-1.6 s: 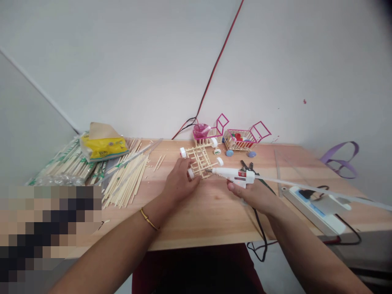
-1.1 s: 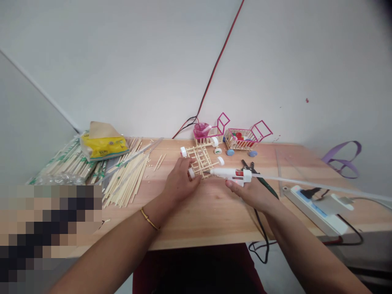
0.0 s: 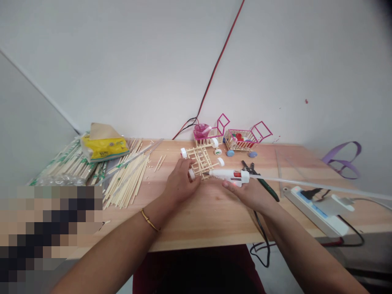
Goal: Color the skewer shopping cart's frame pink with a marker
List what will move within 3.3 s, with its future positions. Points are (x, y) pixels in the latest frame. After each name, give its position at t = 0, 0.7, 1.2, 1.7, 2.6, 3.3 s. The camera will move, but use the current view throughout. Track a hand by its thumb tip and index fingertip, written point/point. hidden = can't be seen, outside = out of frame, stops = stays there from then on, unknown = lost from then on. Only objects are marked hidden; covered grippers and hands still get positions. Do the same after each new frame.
left hand: (198, 176)/(196, 163) (198, 176)/(197, 163) (198, 177)/(196, 163) (198, 177)/(196, 163) (202, 179)/(195, 157) (323, 260)/(314, 259)
right hand: (222, 181)/(221, 180) (225, 189)/(229, 190) (224, 186)/(229, 186) (222, 182)/(221, 180) (225, 188)/(235, 187) (224, 184)/(233, 182)

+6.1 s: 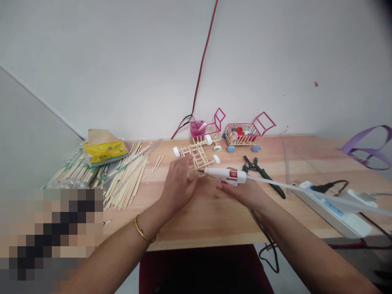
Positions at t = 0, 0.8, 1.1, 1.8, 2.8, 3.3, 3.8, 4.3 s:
white hot glue gun: (229, 174) (228, 174) (230, 174) hidden (249, 173) (254, 168) (258, 168) (258, 168)
left hand: (196, 177)/(195, 157) (195, 175)/(193, 158) (194, 176)/(192, 159) (194, 177)/(191, 161) (192, 178)/(191, 161) (192, 176)/(190, 161) (193, 175)/(194, 164) (194, 172)/(193, 168)

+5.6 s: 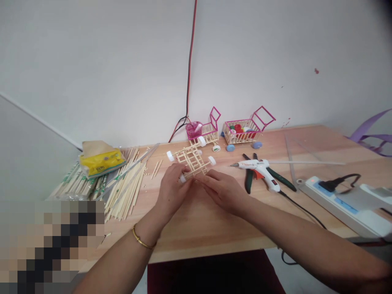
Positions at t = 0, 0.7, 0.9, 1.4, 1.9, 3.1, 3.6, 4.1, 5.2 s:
right hand: (204, 184)/(192, 178) (203, 183)/(191, 177) (203, 183)/(191, 175) (204, 182)/(191, 176) (206, 180)/(197, 174) (212, 169)/(214, 155) (201, 180)/(208, 153) (196, 180)/(208, 155) (197, 176)/(203, 161)

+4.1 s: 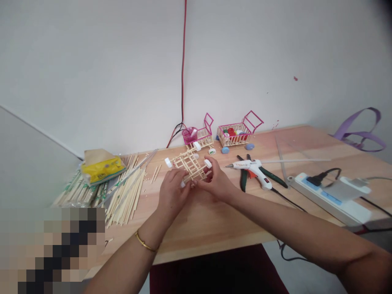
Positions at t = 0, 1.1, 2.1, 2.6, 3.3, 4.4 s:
skewer shopping cart with pink rim and white wheels: (190, 167) (189, 166) (187, 168) (186, 164) (183, 172) (168, 170)
left hand: (190, 180)/(189, 174) (187, 180)/(188, 172) (189, 185)/(183, 169) (187, 183)/(181, 169) (145, 161)/(150, 162) (157, 170)/(160, 170)
right hand: (194, 182)/(204, 158) (194, 178)/(200, 164) (198, 185)/(196, 173) (197, 182)/(195, 169) (198, 191)/(193, 176) (203, 185)/(198, 173)

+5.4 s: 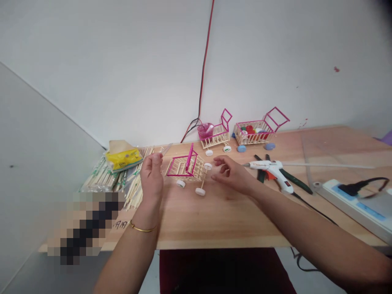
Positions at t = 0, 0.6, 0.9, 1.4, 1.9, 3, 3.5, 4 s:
skewer shopping cart with pink rim and white wheels: (188, 169) (187, 168) (188, 168) (196, 171) (201, 166) (212, 174) (212, 171) (209, 162)
left hand: (155, 155)/(162, 157) (164, 157)/(171, 160) (170, 157)/(174, 161) (185, 163)/(181, 161) (193, 174)/(189, 164) (190, 179)/(188, 171) (188, 179)/(186, 170) (200, 175)/(194, 169)
right hand: (212, 176)/(214, 161) (201, 199)/(203, 158) (202, 197)/(205, 156) (200, 188)/(206, 151) (205, 175)/(210, 155) unknown

